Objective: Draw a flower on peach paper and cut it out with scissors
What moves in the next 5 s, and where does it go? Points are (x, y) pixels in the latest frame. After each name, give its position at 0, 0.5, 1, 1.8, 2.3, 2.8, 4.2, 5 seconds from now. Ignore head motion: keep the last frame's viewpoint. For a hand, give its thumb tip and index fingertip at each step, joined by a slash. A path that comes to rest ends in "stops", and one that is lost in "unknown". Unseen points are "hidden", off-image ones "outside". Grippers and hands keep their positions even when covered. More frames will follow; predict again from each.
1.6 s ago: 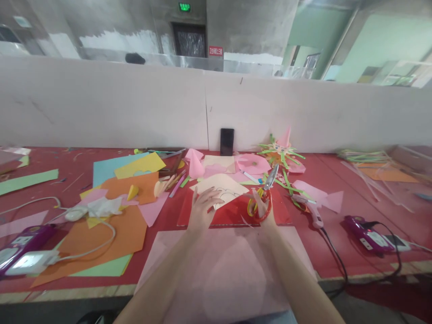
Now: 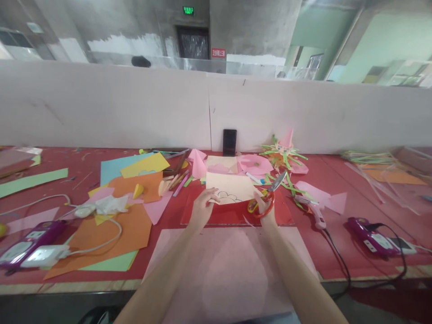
peach paper with flower drawing: (231, 188) (237, 185) (235, 185) (235, 170) (227, 179) (228, 169) (232, 149) (232, 151)
scissors with red and yellow handles: (267, 195) (273, 196) (273, 194) (280, 193) (259, 189) (249, 196) (245, 197) (245, 198)
left hand: (210, 202)/(218, 203) (213, 198)/(203, 182) (227, 199)/(228, 203) (226, 189)/(227, 189) (225, 194)/(222, 194) (219, 183)/(219, 184) (235, 166)/(237, 165) (235, 167)/(237, 166)
right hand: (255, 192)/(256, 201) (259, 193)/(263, 196) (256, 193)/(259, 196) (267, 190)/(267, 195) (251, 185)/(250, 196) (244, 190)/(241, 201) (237, 192)/(241, 202) (237, 192)/(240, 202)

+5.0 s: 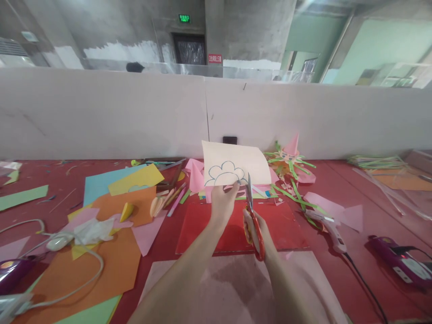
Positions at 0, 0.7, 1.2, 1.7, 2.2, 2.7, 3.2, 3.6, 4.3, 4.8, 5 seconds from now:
peach paper with flower drawing: (236, 164) (236, 166) (236, 165) (237, 168) (238, 170) (241, 169) stops

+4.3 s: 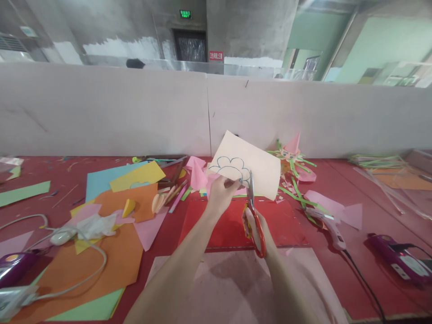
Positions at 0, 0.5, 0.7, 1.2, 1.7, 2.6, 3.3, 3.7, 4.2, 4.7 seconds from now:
peach paper with flower drawing: (245, 166) (245, 164) (245, 167) (244, 166) (246, 172) (247, 174) (249, 178) (250, 180) (249, 181) (242, 172)
left hand: (242, 180)/(243, 180) (242, 180)/(242, 179) (242, 180)/(242, 179) (241, 181)/(242, 180) (238, 180)/(237, 177) (237, 178)/(237, 176) (234, 178)/(233, 176) stops
right hand: (246, 209)/(245, 219) (245, 209)/(246, 219) (246, 208)/(246, 219) (246, 209)/(248, 221) (244, 211)/(248, 223) (243, 211)/(250, 225) (240, 214)/(246, 226) (239, 213)/(245, 227) (238, 215)/(245, 231) (242, 213)/(245, 226)

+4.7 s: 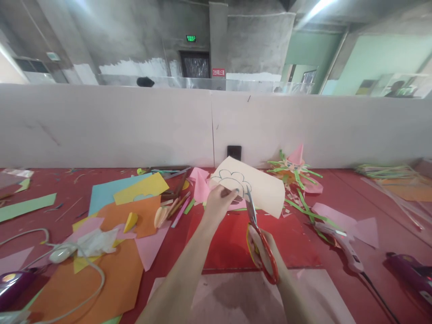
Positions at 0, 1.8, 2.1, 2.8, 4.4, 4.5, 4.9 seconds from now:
peach paper with flower drawing: (248, 184) (237, 187) (235, 190) (238, 188) (244, 180) stops
left hand: (240, 190)/(238, 190) (251, 208)/(248, 200) (252, 209)/(247, 201) (252, 209)/(251, 203) (245, 204)/(247, 219) (244, 204)/(246, 219) (242, 201)/(244, 217)

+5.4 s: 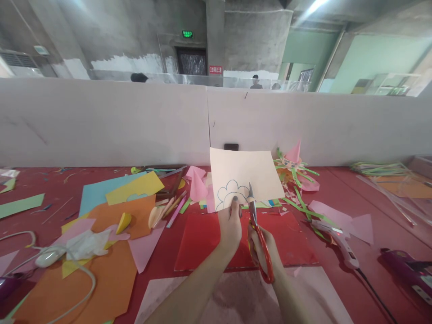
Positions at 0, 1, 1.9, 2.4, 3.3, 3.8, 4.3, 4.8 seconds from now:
peach paper with flower drawing: (244, 177) (245, 178) (246, 178) (247, 179) (247, 179) (245, 179) (253, 175) (245, 172)
left hand: (236, 198)/(238, 216) (233, 196)/(235, 211) (229, 192)/(234, 204) (228, 191)/(232, 202) (225, 190)/(229, 199) (226, 189)/(229, 199) (234, 189)/(237, 193) (243, 195)/(245, 198)

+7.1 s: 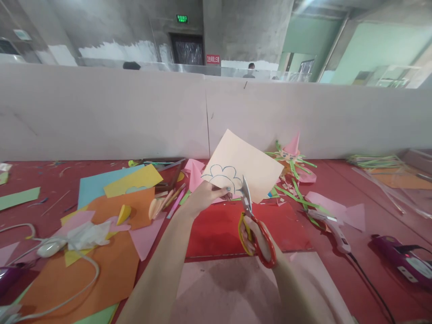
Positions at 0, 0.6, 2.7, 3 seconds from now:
peach paper with flower drawing: (242, 167) (244, 172) (248, 176) (251, 178)

